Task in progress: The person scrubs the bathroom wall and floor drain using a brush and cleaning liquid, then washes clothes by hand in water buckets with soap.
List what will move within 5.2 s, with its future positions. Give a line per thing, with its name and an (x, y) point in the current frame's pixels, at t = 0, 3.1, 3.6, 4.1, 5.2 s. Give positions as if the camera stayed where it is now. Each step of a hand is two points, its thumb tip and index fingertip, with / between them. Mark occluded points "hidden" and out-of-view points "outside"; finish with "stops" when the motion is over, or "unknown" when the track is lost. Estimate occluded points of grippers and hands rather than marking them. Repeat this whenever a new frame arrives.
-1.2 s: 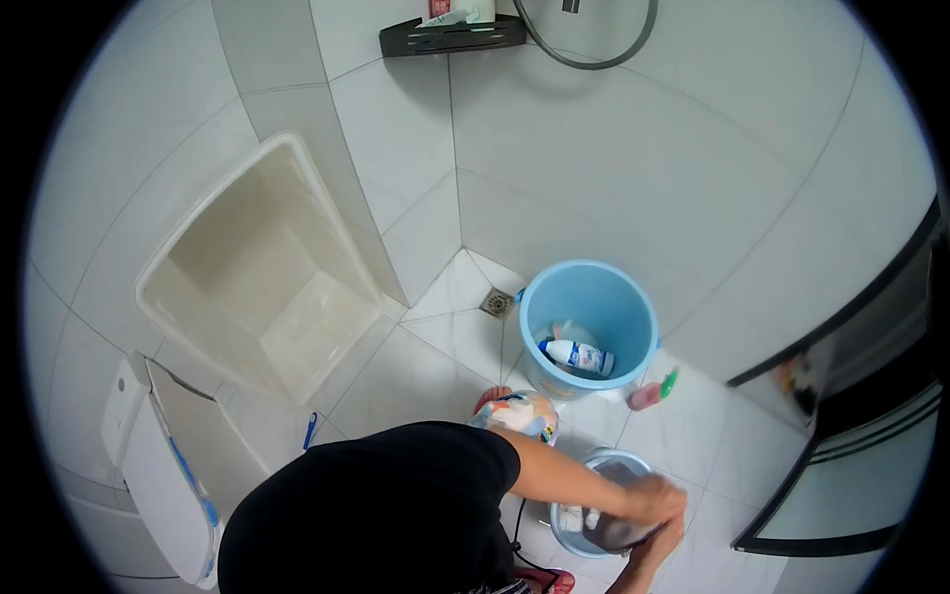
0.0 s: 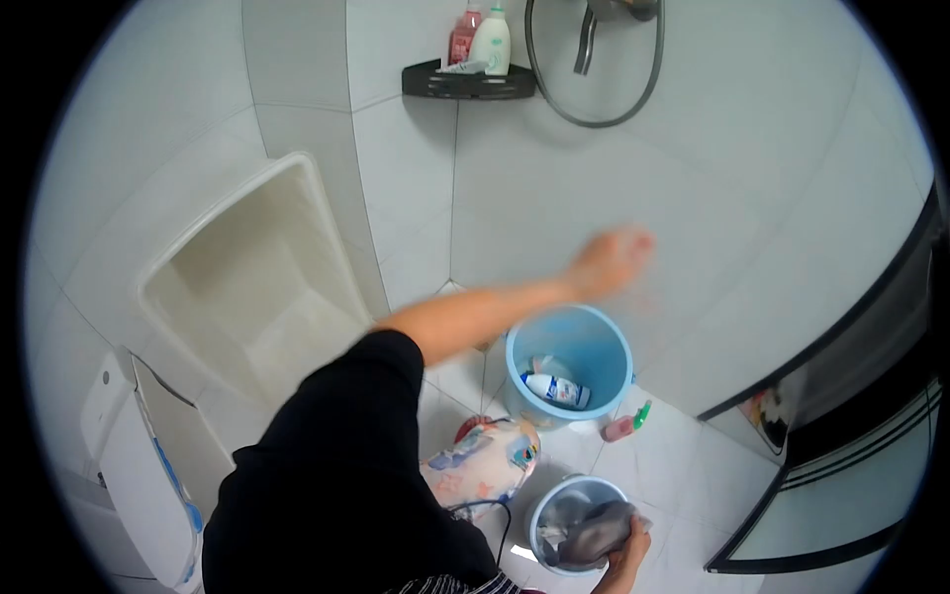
pink bottle with white pump: (463, 37) (403, 333) (382, 381) (366, 420) (366, 420)
white pump bottle with green collar: (491, 45) (491, 45) (491, 45) (491, 45) outside
wet grey garment: (597, 535) (557, 518) stops
left hand: (640, 248)/(642, 238) (402, 326)/(400, 323) unknown
right hand: (636, 513)/(632, 509) (583, 521)/(583, 517) unknown

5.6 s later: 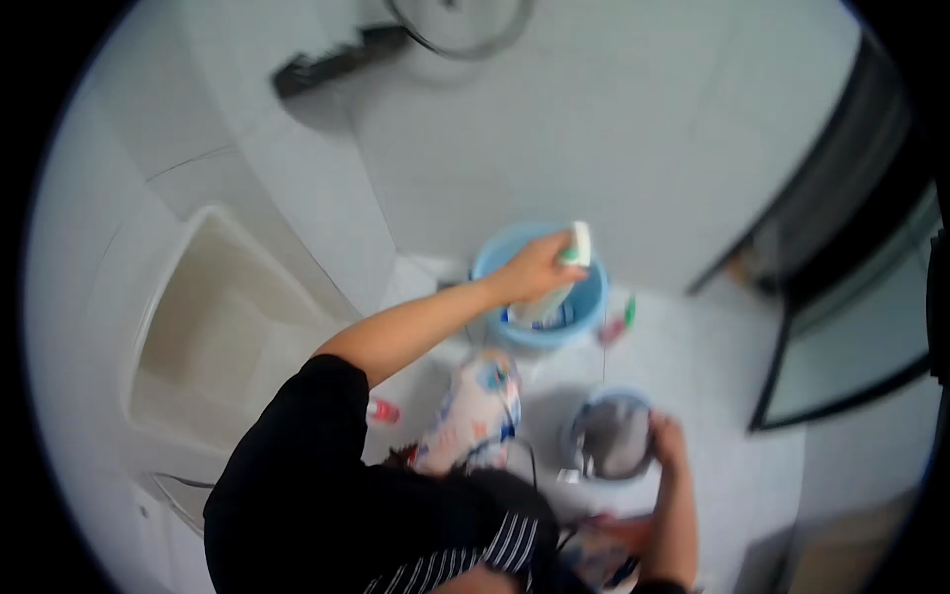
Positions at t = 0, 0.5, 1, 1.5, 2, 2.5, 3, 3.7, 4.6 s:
white pump bottle with green collar: (551, 290) (604, 324) (549, 364) (550, 361) (545, 362) (544, 361) (545, 362) (564, 357) (564, 357)
wet grey garment: (613, 438) (620, 405) (605, 401) (603, 400) (602, 401) (602, 398) (604, 400) (635, 405) (642, 392)
left hand: (588, 254)/(588, 232) (612, 323)/(611, 318) (558, 361)/(560, 351) (554, 351)/(556, 359) (551, 345)/(553, 360) (548, 349)/(547, 370) (544, 355)/(548, 376) (661, 396)/(675, 364) (660, 364)/(658, 365)
right hand: (657, 375)/(649, 386) (644, 373)/(635, 381) (634, 378)/(622, 381) (625, 377)/(614, 378) (625, 383)/(613, 386) (622, 382)/(612, 386) (625, 380)/(615, 384) (673, 376)/(661, 370) (688, 371)/(670, 369)

